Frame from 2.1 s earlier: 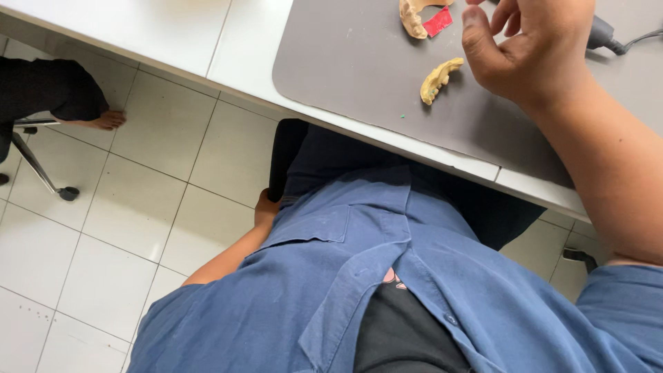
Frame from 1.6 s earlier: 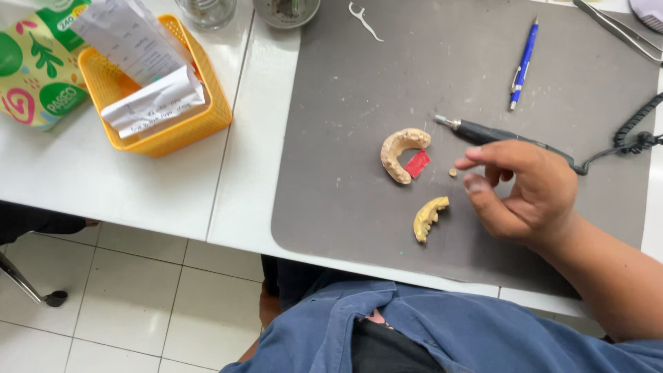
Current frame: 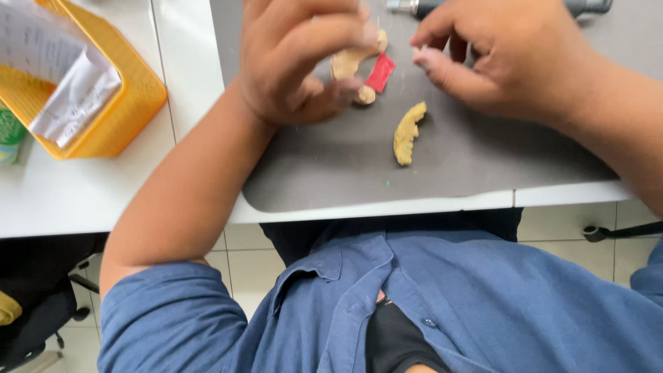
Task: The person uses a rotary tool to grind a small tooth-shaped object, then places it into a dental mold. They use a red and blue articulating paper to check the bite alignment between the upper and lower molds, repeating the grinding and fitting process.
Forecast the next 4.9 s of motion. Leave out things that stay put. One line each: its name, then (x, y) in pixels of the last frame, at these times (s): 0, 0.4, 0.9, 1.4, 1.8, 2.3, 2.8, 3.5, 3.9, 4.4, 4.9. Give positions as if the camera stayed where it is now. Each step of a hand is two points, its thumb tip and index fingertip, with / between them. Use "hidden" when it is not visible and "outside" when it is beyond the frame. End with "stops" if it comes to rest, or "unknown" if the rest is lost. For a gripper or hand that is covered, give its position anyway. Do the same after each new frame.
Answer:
yellow partial dental mold: (406, 132) (406, 132) (406, 132) (406, 132) (375, 136) (312, 13) (381, 107) (381, 75) (380, 72) (390, 69) (392, 68)
small tooth-shaped crown: (418, 52) (410, 47) (426, 31) (429, 32) (431, 33) outside (449, 21) (432, 49) (432, 54) (425, 39) (411, 60)
left hand: (360, 89)/(347, 36) (360, 119)/(371, 51) (357, 137)/(376, 77) (348, 163)/(384, 94) (366, 162)/(395, 112) outside/(369, 8) (364, 70)/(402, 63) (365, 62)/(386, 22) (366, 59)/(382, 24) (377, 73)/(388, 16) (380, 77)/(385, 21)
right hand: (423, 58)/(427, 41) (415, 53)/(423, 34) (428, 45)/(436, 24) (436, 31)/(443, 24) (437, 32)/(439, 19) outside (463, 20)/(459, 1) (447, 58)/(447, 42) (437, 56)/(437, 53) (435, 30)/(428, 28) (420, 63)/(421, 45)

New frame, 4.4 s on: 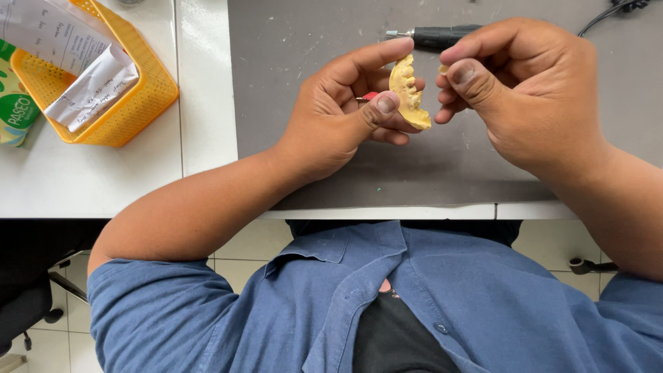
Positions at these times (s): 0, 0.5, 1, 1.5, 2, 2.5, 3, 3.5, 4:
yellow partial dental mold: (406, 94) (408, 93) (409, 92) (410, 93) (407, 92) (411, 99) (415, 110) (407, 108) (403, 116)
small tooth-shaped crown: (443, 69) (427, 88) (424, 87) (421, 92) (419, 92) (422, 99) (425, 105) (428, 111) (418, 126)
left hand: (393, 98)/(407, 43) (396, 102)/(404, 47) (399, 105)/(400, 58) (400, 108)/(402, 65) (399, 108)/(398, 64) (403, 117)/(405, 76) (406, 124)/(410, 87) (404, 144)/(418, 150) (395, 154)/(414, 161)
right hand: (455, 63)/(447, 59) (437, 92)/(439, 75) (440, 92)/(447, 84) (434, 97)/(436, 88) (430, 99)/(430, 83) (432, 107)/(430, 91) (434, 117)/(433, 101) (443, 110)/(438, 113) (428, 129)/(424, 125)

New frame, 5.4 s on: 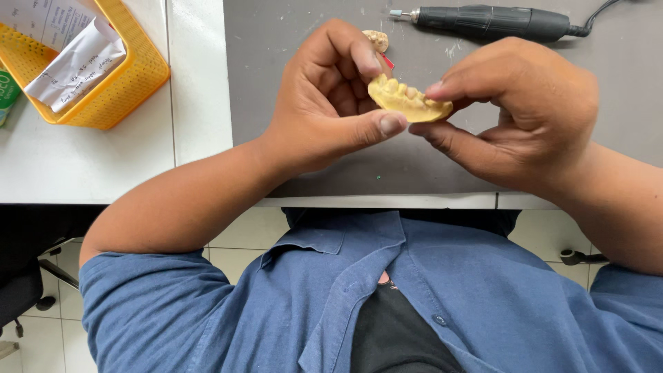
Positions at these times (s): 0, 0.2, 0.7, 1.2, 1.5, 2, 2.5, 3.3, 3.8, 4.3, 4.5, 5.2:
yellow partial dental mold: (408, 103) (405, 113) (411, 123) (413, 115) (425, 104) (431, 109) (428, 118) (429, 118) (434, 103) (412, 81) (411, 97) (413, 103)
beige full-arch dental mold: (374, 41) (374, 41) (374, 41) (374, 41) (374, 41) (374, 41) (374, 41) (374, 41) (374, 41) (374, 41) (374, 41) (340, 30)
red and blue articulating paper: (387, 63) (387, 63) (387, 63) (387, 63) (387, 63) (387, 63) (387, 63) (387, 63) (387, 63) (387, 63) (387, 63) (387, 78)
small tooth-shaped crown: (411, 93) (406, 103) (412, 106) (418, 109) (425, 109) (431, 109) (432, 108) (431, 110) (427, 98) (404, 75) (405, 95) (410, 98)
left hand: (391, 128)/(367, 73) (400, 144)/(390, 85) (415, 149)/(406, 107) (411, 141)/(403, 83) (407, 125)/(390, 83) (405, 141)/(386, 95) (405, 159)/(390, 95) (404, 155)/(390, 96) (409, 137)/(395, 87) (346, 64)/outside (355, 104)/(362, 16) (360, 57)/(351, 44)
right hand: (427, 127)/(442, 85) (425, 111)/(436, 93) (430, 115)/(436, 101) (432, 114)/(437, 109) (434, 111)/(443, 116) (438, 114)/(451, 109) (437, 127)/(458, 104) (436, 122)/(459, 97) (437, 116)/(458, 83) (437, 107)/(430, 84) (430, 125)/(425, 103) (402, 84)/(389, 52)

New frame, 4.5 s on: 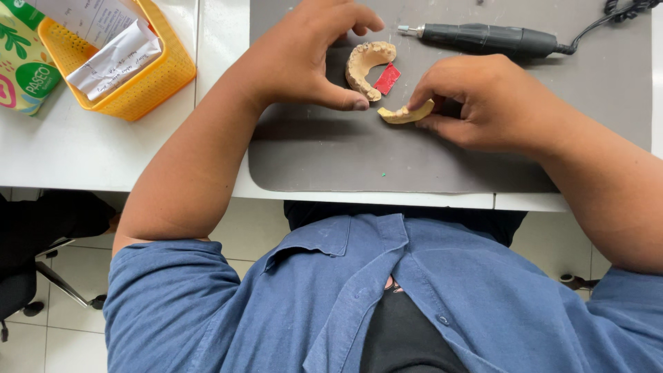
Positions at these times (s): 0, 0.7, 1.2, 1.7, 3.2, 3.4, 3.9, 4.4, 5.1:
yellow partial dental mold: (405, 113) (407, 119) (407, 119) (407, 119) (407, 119) (404, 112) (401, 106) (393, 121) (397, 115)
beige full-arch dental mold: (362, 63) (351, 34) (343, 21) (366, 48) (368, 48) (369, 44) (366, 43) (379, 59) (389, 79)
red and blue articulating paper: (386, 79) (385, 91) (392, 82) (404, 61) (379, 40) (380, 37) (377, 35) (401, 68) (408, 97)
left hand: (359, 105)/(369, 34) (366, 67)/(359, 57) (329, 46)/(366, 18) (364, 58)/(381, 40) (367, 36)/(382, 31) (367, 36)/(384, 31) (363, 35)/(380, 29) (379, 59)/(384, 36) (395, 91)/(393, 47)
right hand: (422, 123)/(417, 103) (399, 92)/(389, 66) (405, 72)/(414, 64) (425, 50)/(438, 31) (437, 132)/(438, 116) (422, 122)/(426, 109) (417, 109)/(420, 108) (406, 107)/(404, 103) (420, 100)/(416, 91)

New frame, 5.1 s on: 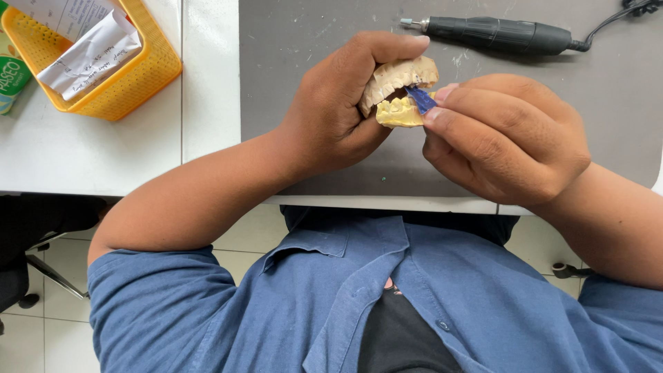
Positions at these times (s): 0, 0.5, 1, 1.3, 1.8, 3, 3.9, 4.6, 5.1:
yellow partial dental mold: (404, 113) (413, 113) (410, 128) (407, 147) (409, 187) (414, 168) (429, 155) (435, 129) (433, 121)
beige full-arch dental mold: (399, 78) (399, 86) (400, 101) (396, 121) (406, 150) (391, 126) (393, 124) (410, 111) (404, 113)
red and blue articulating paper: (421, 99) (427, 96) (424, 110) (418, 133) (404, 193) (405, 166) (414, 162) (426, 145) (424, 134)
left hand: (408, 99)/(409, 51) (398, 108)/(413, 60) (394, 119)/(419, 77) (407, 173)/(423, 99) (402, 172)/(410, 164) (409, 175)/(407, 141) (399, 165)/(409, 140) (389, 143)/(420, 123) (385, 147)/(420, 161)
right hand: (438, 114)/(436, 109) (445, 111)/(442, 108) (445, 116)/(440, 119) (432, 145)/(432, 137) (421, 188)/(419, 182) (437, 179)/(454, 131) (444, 156)/(457, 113) (450, 132)/(460, 95) (447, 126)/(454, 93)

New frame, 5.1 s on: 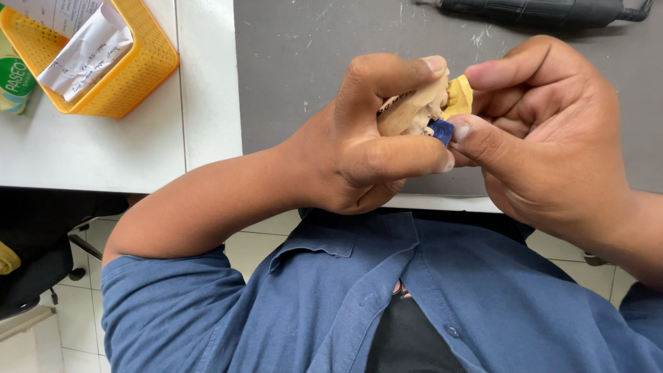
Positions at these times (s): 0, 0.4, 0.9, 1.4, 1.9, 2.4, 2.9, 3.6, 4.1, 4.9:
yellow partial dental mold: (457, 108) (458, 109) (454, 115) (459, 111) (462, 114) (464, 125) (464, 119) (464, 103) (467, 76) (476, 61)
beige full-arch dental mold: (417, 107) (418, 111) (416, 119) (419, 109) (420, 117) (422, 125) (422, 122) (425, 106) (357, 44) (337, 57)
red and blue articulating paper: (441, 132) (442, 137) (438, 144) (441, 138) (444, 146) (447, 158) (447, 154) (451, 134) (407, 140) (407, 140)
left hand: (397, 144)/(434, 167) (395, 148)/(419, 163) (408, 148)/(413, 176) (400, 134)/(413, 148) (403, 143)/(412, 165) (404, 153)/(406, 182) (405, 151)/(406, 172) (409, 145)/(415, 146) (380, 24)/(374, 16) (389, 50)/(388, 14)
right hand: (470, 123)/(481, 80) (469, 120)/(481, 76) (466, 129)/(479, 84) (467, 127)/(487, 83) (471, 128)/(482, 85) (477, 140)/(495, 97) (473, 136)/(492, 97) (479, 114)/(489, 74) (490, 65)/(499, 24) (493, 80)/(526, 30)

